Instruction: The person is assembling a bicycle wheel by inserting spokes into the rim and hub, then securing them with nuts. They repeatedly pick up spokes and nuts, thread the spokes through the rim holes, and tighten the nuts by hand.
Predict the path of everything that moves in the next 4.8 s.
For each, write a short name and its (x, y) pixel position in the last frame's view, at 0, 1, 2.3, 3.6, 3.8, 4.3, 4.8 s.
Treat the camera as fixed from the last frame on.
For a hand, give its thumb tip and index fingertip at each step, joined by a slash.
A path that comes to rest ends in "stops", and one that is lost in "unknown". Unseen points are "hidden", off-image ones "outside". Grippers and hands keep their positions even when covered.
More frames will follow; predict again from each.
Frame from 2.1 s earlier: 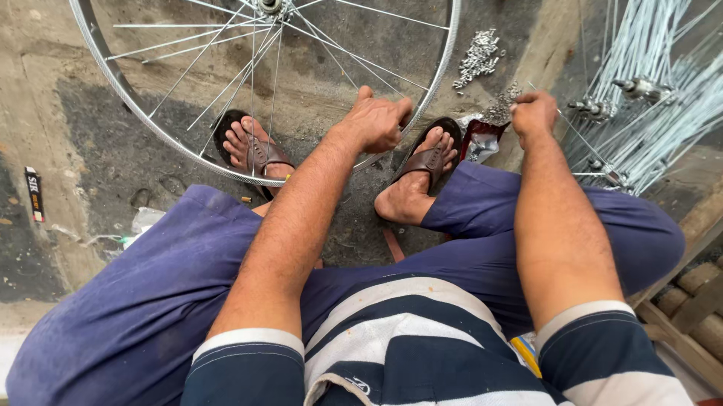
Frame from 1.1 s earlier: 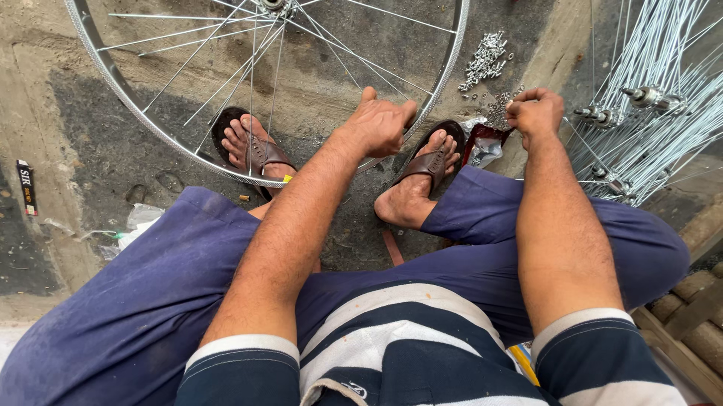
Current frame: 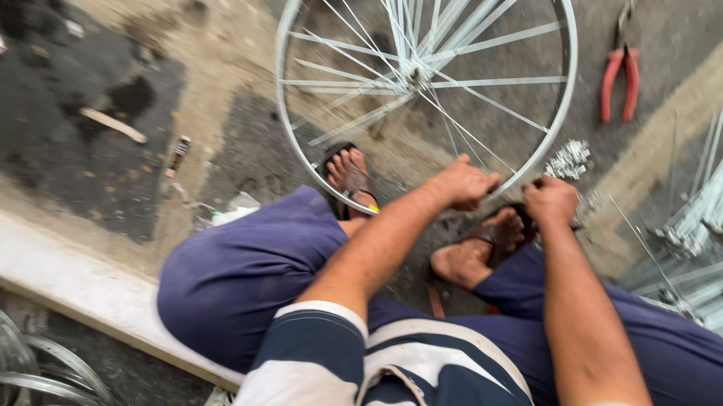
silver spoked bicycle wheel: (420, 74) (404, 81) (416, 79) (398, 60) (400, 52) (423, 51) (401, 60)
left hand: (476, 198)/(491, 186) (487, 178)/(489, 169) (397, 148)/(391, 131) (382, 63)/(369, 54) (389, 59)/(371, 63) (452, 144)/(452, 158) (441, 163)/(434, 169)
right hand: (527, 185)/(535, 186) (496, 181)/(498, 170) (441, 208)/(443, 201) (459, 172)/(460, 167) (470, 167)/(471, 162) (475, 165)/(476, 159) (484, 165)/(486, 157)

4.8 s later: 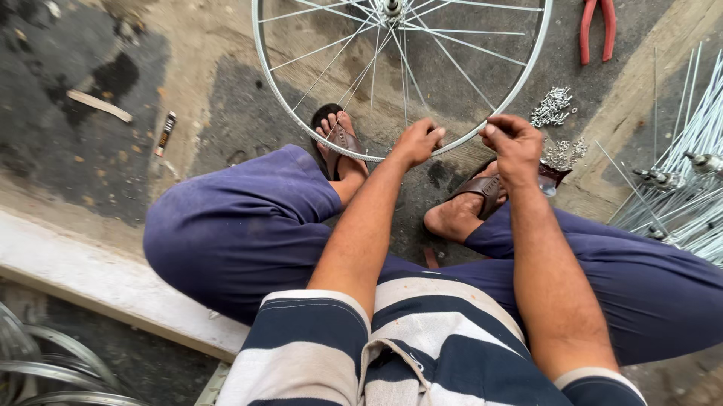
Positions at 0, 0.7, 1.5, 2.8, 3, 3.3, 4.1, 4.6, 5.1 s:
silver spoked bicycle wheel: (395, 20) (385, 48) (375, 52) (384, 15) (382, 16) (381, 13) stops
left hand: (442, 131)/(435, 138) (456, 118)/(451, 126) (459, 115)/(454, 128) (467, 138)/(470, 119) (470, 134)/(469, 117) (465, 132)/(471, 115) (462, 131)/(469, 117) (454, 123)/(471, 117) (450, 124)/(470, 117)
right hand: (488, 128)/(490, 120) (465, 141)/(478, 134) (465, 134)/(480, 131) (469, 139)/(470, 131) (467, 139)/(469, 132) (463, 140)/(468, 134) (461, 144)/(465, 138) (535, 150)/(539, 145) (541, 169)/(546, 167)

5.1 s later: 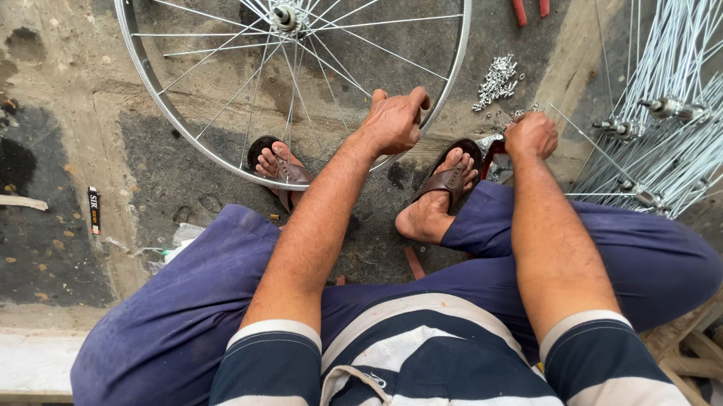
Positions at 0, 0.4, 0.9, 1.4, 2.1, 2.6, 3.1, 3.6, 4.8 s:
silver spoked bicycle wheel: (289, 25) (291, 27) (287, 28) (290, 28) (292, 30) (308, 54) (304, 66) (297, 79) (283, 89)
small silver spoke nut: hidden hidden hidden hidden (492, 95) (431, 137) (404, 149) (403, 142) (409, 130)
left hand: (404, 123)/(422, 109) (410, 118)/(425, 114) (408, 118)/(423, 112) (409, 123)/(424, 115) (410, 119)/(425, 114) (389, 114)/(388, 116) (388, 135)/(383, 124) (385, 128)/(362, 110) (405, 127)/(408, 119)
right hand: (517, 129)/(521, 125) (517, 124)/(521, 116) (521, 90)/(517, 83) (526, 94)/(523, 97) (499, 99)/(499, 94) (437, 141)/(432, 128) (407, 151)/(403, 140) (406, 137)/(409, 131) (410, 131)/(418, 124)

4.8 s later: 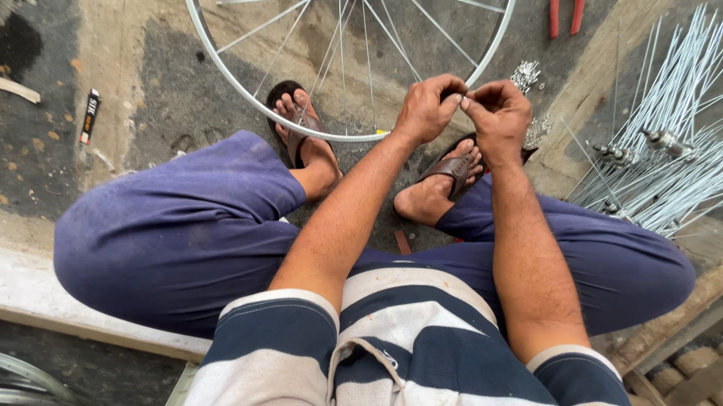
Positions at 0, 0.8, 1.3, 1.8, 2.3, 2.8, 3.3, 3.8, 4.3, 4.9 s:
silver spoked bicycle wheel: (350, 17) (355, 55) (344, 71) (357, 38) (358, 37) (350, 19) outside outside outside (348, 50)
left hand: (458, 95)/(462, 89) (424, 97)/(420, 92) (416, 103)/(411, 88) (423, 97)/(418, 85) (421, 96)/(419, 84) (434, 99)/(446, 89) (436, 99)/(450, 84) (434, 98)/(448, 86) (430, 105)/(443, 90) (435, 109)/(445, 99)
right hand: (465, 99)/(475, 94) (450, 122)/(455, 114) (465, 105)/(470, 96) (433, 117)/(449, 115) (432, 115)/(445, 112) (439, 115)/(440, 109) (440, 115)/(443, 108) (434, 117)/(440, 112) stops

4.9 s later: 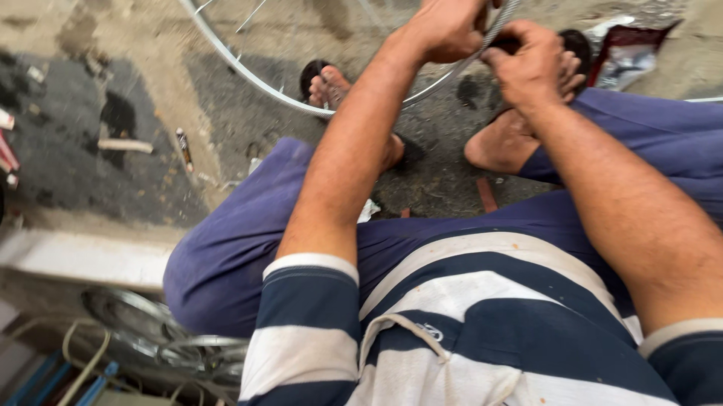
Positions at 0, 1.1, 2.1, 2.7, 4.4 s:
silver spoked bicycle wheel: (345, 17) outside outside outside outside
left hand: (481, 28)/(492, 7) (474, 24)/(494, 2) (413, 35)/(409, 39) outside unknown
right hand: (484, 49)/(489, 38) (488, 42)/(494, 33) outside outside outside

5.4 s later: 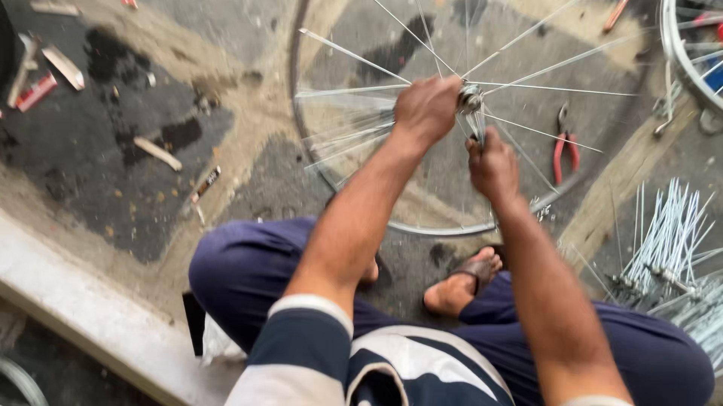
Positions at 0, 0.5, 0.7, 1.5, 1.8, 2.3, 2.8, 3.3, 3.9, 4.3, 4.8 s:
silver spoked bicycle wheel: (470, 96) (450, 109) (448, 104) (439, 106) (435, 109) (439, 107) (443, 108) (444, 106) (439, 110) (440, 104) (417, 138)
left hand: (460, 99)/(461, 101) (445, 101)/(440, 105) (440, 83)/(433, 92) (423, 69)/(452, 50) (429, 131)/(398, 116) (438, 152)/(425, 142) (427, 149)/(424, 144) (422, 148)/(420, 140) (424, 157)/(423, 145) (453, 155)/(444, 155) (454, 160)/(446, 169)
right hand: (474, 140)/(487, 138) (507, 162)/(513, 151) (470, 174)/(479, 180) (408, 181)/(428, 182) (463, 110)/(461, 107) (476, 113)/(473, 119) (446, 138)/(451, 131) (431, 152)/(431, 149) (430, 166)/(432, 168) (465, 189)/(461, 195) (494, 218)/(498, 216)

